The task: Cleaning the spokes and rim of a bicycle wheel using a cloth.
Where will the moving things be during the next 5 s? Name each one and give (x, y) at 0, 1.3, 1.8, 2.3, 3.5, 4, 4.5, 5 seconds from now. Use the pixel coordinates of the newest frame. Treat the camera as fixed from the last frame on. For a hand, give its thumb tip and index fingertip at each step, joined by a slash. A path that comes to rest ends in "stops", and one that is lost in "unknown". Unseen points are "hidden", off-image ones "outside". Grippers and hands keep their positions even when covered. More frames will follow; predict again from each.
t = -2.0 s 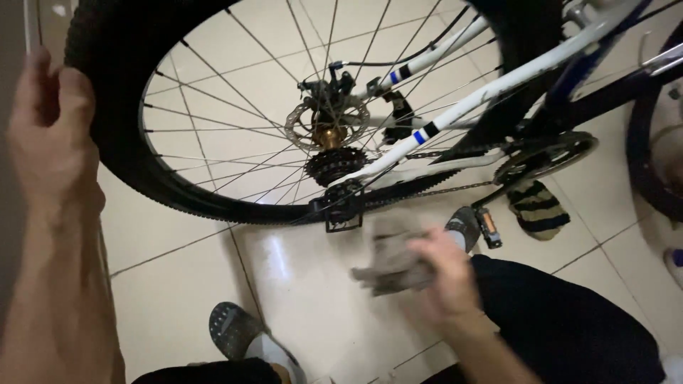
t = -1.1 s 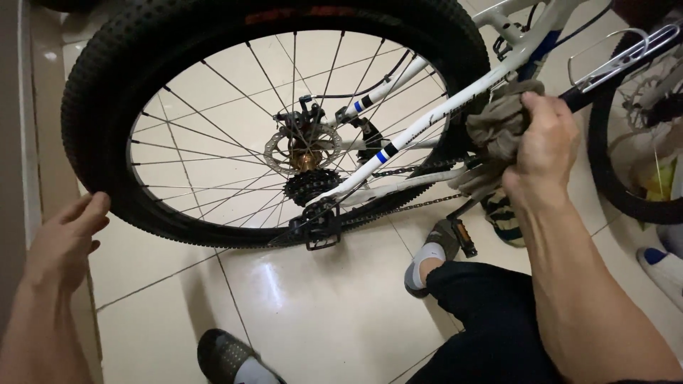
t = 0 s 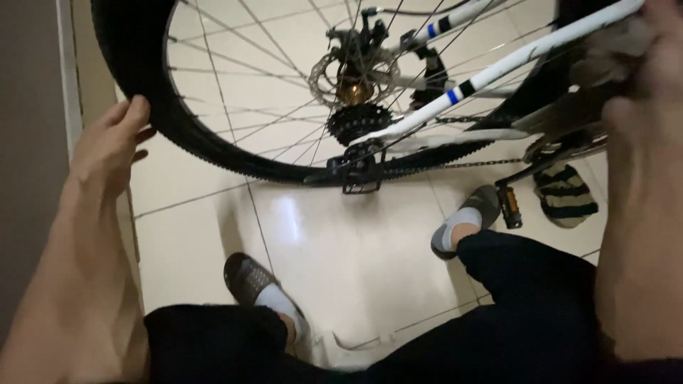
gray-brown cleaning cloth: (608, 64) hidden hidden hidden (120, 99) (216, 173) (231, 169) (328, 195)
white and blue bicycle with black spoked wheel: (352, 80) (346, 95) (330, 98) (319, 105) (266, 113) (264, 118) (296, 99) (317, 97)
left hand: (145, 103)/(144, 104) (122, 93)/(129, 78) (113, 86)/(123, 68) (82, 77)/(124, 71) (58, 68)/(100, 61) (77, 79)/(113, 75) (96, 97)/(122, 96) (103, 107)/(123, 106)

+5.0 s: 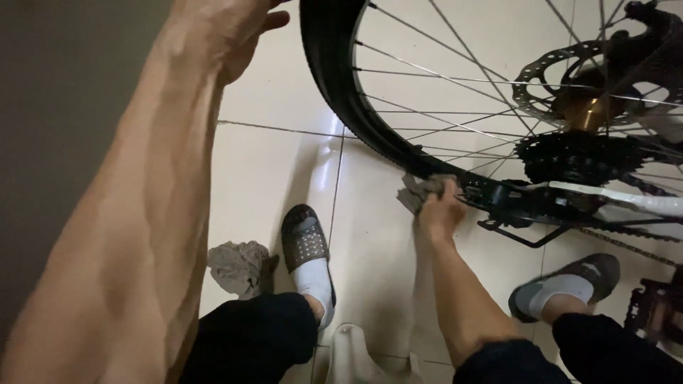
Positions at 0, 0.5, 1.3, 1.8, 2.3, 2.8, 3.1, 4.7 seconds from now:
gray-brown cleaning cloth: (424, 191) (391, 166) (409, 175) (406, 177) (392, 170) (403, 184) (418, 192) outside
white and blue bicycle with black spoked wheel: (584, 105) (594, 118) hidden hidden (583, 123) (589, 125) (590, 128) (625, 115)
right hand: (432, 197)/(437, 184) (386, 178)/(398, 162) (405, 178)/(410, 167) (418, 169)/(425, 166) (389, 175)/(395, 168) (411, 189)/(419, 180) (426, 188)/(433, 184) unknown

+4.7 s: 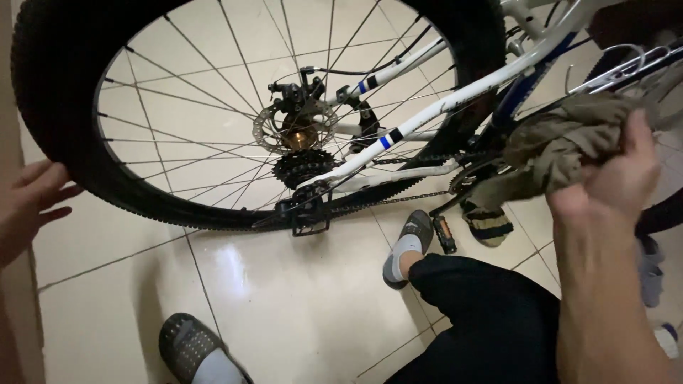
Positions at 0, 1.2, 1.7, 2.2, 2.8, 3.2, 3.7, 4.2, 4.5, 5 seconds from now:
gray-brown cleaning cloth: (560, 144) hidden hidden hidden (53, 175) (66, 190) (156, 222) (267, 238) (192, 230) (240, 246)
white and blue bicycle with black spoked wheel: (299, 128) (276, 133) (280, 140) (276, 144) (246, 145) (222, 147) (228, 148) (241, 148) (244, 145) (251, 146)
left hand: (66, 157)/(84, 165) (13, 126)/(18, 127) (28, 144)/(60, 139) (37, 149)/(58, 136) outside/(48, 144) outside/(34, 132) outside/(50, 145) outside/(53, 160) outside/(49, 156) outside/(37, 159)

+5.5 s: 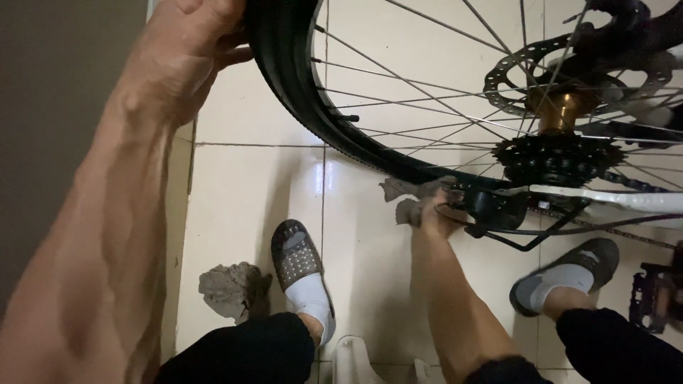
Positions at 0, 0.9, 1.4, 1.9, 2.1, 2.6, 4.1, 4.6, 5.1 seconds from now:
gray-brown cleaning cloth: (414, 196) (414, 198) (392, 184) (393, 172) (346, 162) (401, 261) (560, 300) (600, 311) (585, 318)
white and blue bicycle with black spoked wheel: (558, 105) (576, 100) (565, 106) (576, 109) (588, 114) (602, 120) outside stops
left hand: outside/(274, 11) outside/(289, 2) outside/(278, 11) outside/(298, 9) outside/(306, 11) outside/(317, 11) (525, 307)/(529, 303) (572, 325)/(577, 308) (572, 309)/(569, 307)
right hand: (449, 199)/(455, 189) (470, 214)/(461, 204) (399, 180)/(403, 175) (394, 178)/(394, 171) (350, 176)/(350, 164) (422, 248)/(420, 242) (575, 338)/(587, 274) (621, 356)/(638, 286) (607, 336)/(588, 316)

